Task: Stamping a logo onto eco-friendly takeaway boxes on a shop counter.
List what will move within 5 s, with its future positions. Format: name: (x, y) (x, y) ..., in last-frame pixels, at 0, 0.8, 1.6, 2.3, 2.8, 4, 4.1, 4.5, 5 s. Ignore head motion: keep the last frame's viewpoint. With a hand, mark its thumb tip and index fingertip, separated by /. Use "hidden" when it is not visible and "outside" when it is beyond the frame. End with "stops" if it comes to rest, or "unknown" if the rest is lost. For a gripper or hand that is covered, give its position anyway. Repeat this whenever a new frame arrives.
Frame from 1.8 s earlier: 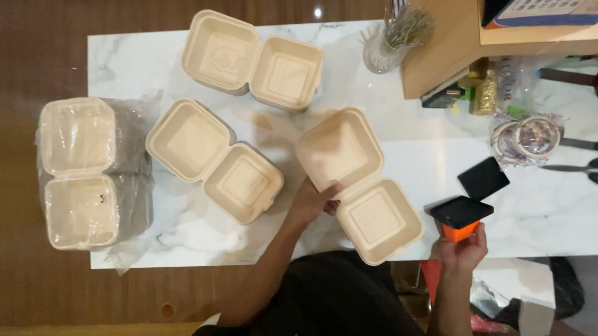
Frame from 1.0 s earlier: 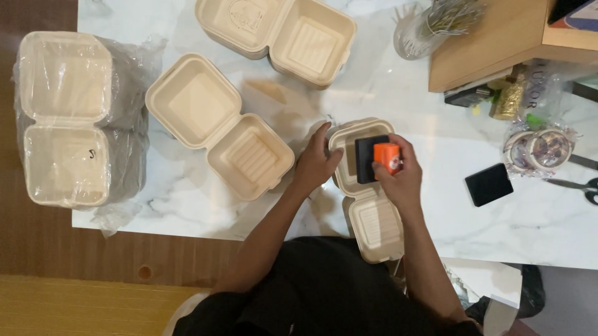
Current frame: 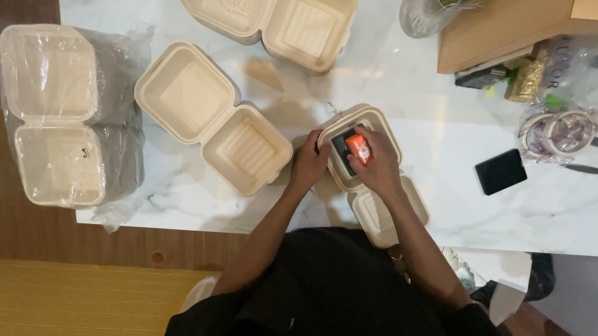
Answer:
orange and black stamp: (354, 149) (357, 150) (348, 152) (355, 153) (355, 155) (400, 143) (459, 144) (466, 207) (457, 200)
beige clamshell takeaway box: (373, 180) (377, 177) (389, 175) (392, 176) (389, 175) (378, 175) (382, 170) (316, 4) outside
left hand: (326, 144)/(328, 136) (330, 147)/(327, 133) (332, 156)/(327, 154) (328, 163)/(330, 153) (325, 160)/(327, 146) (321, 157)/(324, 144) (319, 149)/(324, 138) outside outside
right hand: (348, 158)/(355, 130) (435, 122)/(404, 106) (326, 166)/(324, 124) (317, 167)/(308, 132) (311, 165)/(306, 128) (410, 137)/(425, 91) (479, 146)/(502, 103) (490, 215)/(489, 210) (484, 211)/(476, 198)

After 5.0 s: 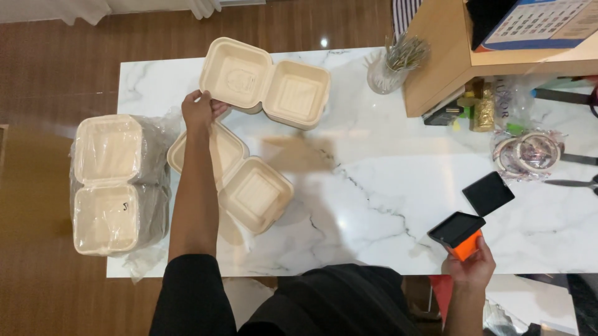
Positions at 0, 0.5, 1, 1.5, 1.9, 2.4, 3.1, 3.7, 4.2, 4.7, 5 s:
orange and black stamp: (458, 234) (457, 237) (474, 230) (450, 236) (435, 233) (435, 224) (435, 223) (451, 208) (364, 189) (346, 189) (346, 189)
beige clamshell takeaway box: (232, 175) (230, 177) (228, 181) (227, 185) (232, 185) (227, 183) (220, 185) (369, 216) stops
left hand: (206, 93)/(204, 92) (179, 127)/(181, 125) (179, 140)/(178, 142) (170, 148)/(169, 145) (164, 164)/(152, 153) (198, 191)/(202, 195) (173, 191)/(182, 189) (345, 216)/(328, 205) (328, 195)/(315, 180) (326, 193)/(323, 180) (326, 191)/(324, 182)
right hand: (481, 240)/(472, 228) (480, 242)/(470, 230) (468, 214)/(458, 204) (456, 215)/(439, 196) (450, 215)/(435, 190) (437, 202)/(425, 194) (439, 203)/(427, 197) (459, 202)/(450, 196) (360, 197)/(371, 173) (345, 197)/(348, 173) (343, 195)/(348, 172)

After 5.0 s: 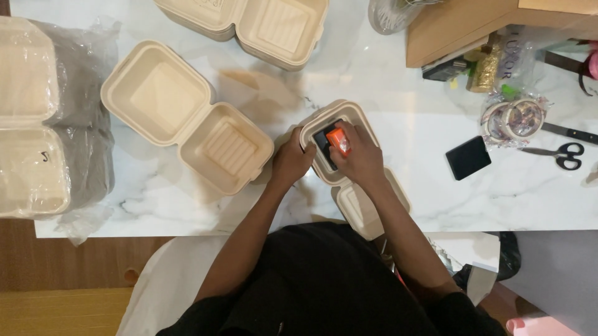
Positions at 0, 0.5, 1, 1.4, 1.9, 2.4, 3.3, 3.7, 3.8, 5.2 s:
orange and black stamp: (335, 143) (335, 146) hidden hidden hidden hidden (459, 164) (412, 197) stops
beige clamshell takeaway box: (354, 172) (357, 174) (357, 183) (362, 186) (360, 191) (359, 187) (310, 73) (240, 14) (241, 15) (232, 24)
beige clamshell takeaway box: (193, 123) (193, 123) (193, 123) (193, 123) (193, 123) (193, 123) (193, 123) (193, 123) (193, 123) (191, 149)
left hand: (312, 145)/(308, 134) (314, 139)/(311, 137) (317, 150)/(310, 144) (316, 157)/(317, 143) (316, 154)/(311, 153) (314, 150)/(307, 151) (245, 74)/(257, 108) (180, 24)/(198, 47) (178, 22)/(196, 48) (113, 82)/(114, 84)
right hand: (330, 150)/(338, 124) (312, 131)/(322, 100) (308, 154)/(312, 110) (316, 157)/(314, 114) (317, 148)/(315, 120) (323, 148)/(314, 113) (483, 170)/(478, 158) (434, 193)/(425, 190) stops

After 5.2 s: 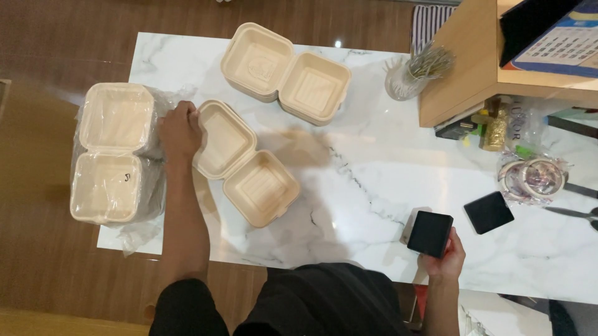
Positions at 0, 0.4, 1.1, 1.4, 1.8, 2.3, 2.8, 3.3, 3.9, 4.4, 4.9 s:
orange and black stamp: (431, 234) (432, 235) (429, 234) (432, 233) (470, 229) (365, 184) (343, 182) (345, 183) (348, 187) (346, 191) (347, 192)
beige clamshell takeaway box: (241, 164) (240, 165) (230, 170) (244, 172) (368, 203) (359, 210) (362, 209) (360, 211) (369, 215) stops
left hand: (195, 113)/(196, 115) (177, 138)/(175, 115) (191, 156)/(197, 160) (206, 159)/(214, 168) (341, 203)/(333, 197) (326, 184)/(314, 166) (330, 187)/(317, 166) (329, 189)/(314, 162) (329, 187)/(318, 171) (331, 190)/(321, 178) (330, 189)/(322, 178)
right hand: (454, 231)/(443, 225) (454, 230)/(443, 225) (452, 230)/(443, 225) (456, 227)/(446, 224) (481, 231)/(474, 227) (368, 198)/(384, 162) (348, 194)/(344, 161) (357, 180)/(361, 154) (400, 181)/(397, 160) (335, 171)/(334, 149) (341, 177)/(330, 151)

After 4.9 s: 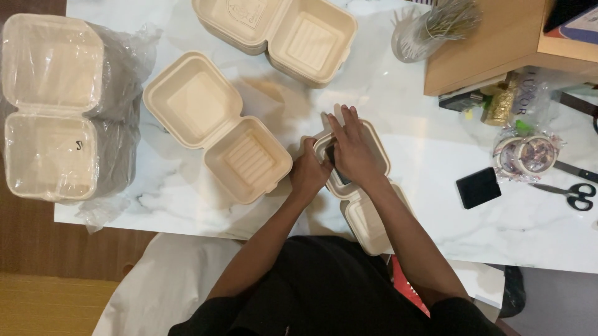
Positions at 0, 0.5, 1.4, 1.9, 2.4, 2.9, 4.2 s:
orange and black stamp: (343, 161) (345, 162) hidden hidden hidden (335, 155) (413, 195)
beige clamshell takeaway box: (363, 189) (365, 185) (377, 165) (371, 170) (372, 171) (367, 181) (285, 10)
left hand: (328, 158)/(318, 145) (326, 152)/(320, 146) (330, 141)/(328, 148) (327, 144)/(324, 148) (325, 146)/(321, 148) (330, 189)/(329, 199) (236, 20)/(240, 48)
right hand: (339, 145)/(330, 115) (338, 144)/(331, 111) (327, 145)/(325, 120) (331, 149)/(324, 121) (334, 144)/(328, 107) (333, 154)/(326, 113) (438, 193)/(435, 191)

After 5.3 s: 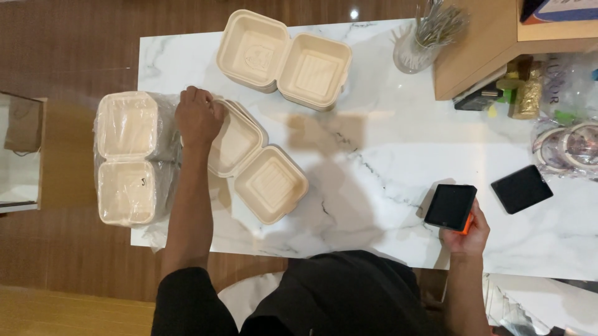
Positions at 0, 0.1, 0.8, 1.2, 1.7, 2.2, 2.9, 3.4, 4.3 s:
orange and black stamp: (451, 208) (451, 208) (451, 211) (447, 211) (463, 203) (437, 183) (366, 171) (367, 167) (363, 175)
beige clamshell takeaway box: (249, 161) (250, 163) (249, 166) (243, 170) (307, 161) (395, 200) (393, 200) (390, 202) (395, 224)
left hand: (213, 104)/(210, 104) (210, 107)/(208, 107) (207, 167)/(189, 137) (206, 174)/(202, 163) (270, 170)/(272, 172) (345, 180)/(332, 169) (348, 165)/(345, 159) (351, 164)/(350, 163) (348, 182)/(346, 177)
right hand: (474, 204)/(468, 195) (475, 204)/(467, 195) (475, 206)/(465, 198) (472, 207)/(462, 199) (486, 207)/(479, 197) (438, 185)/(461, 152) (363, 178)/(368, 153) (348, 162)/(356, 130) (347, 176)/(351, 140)

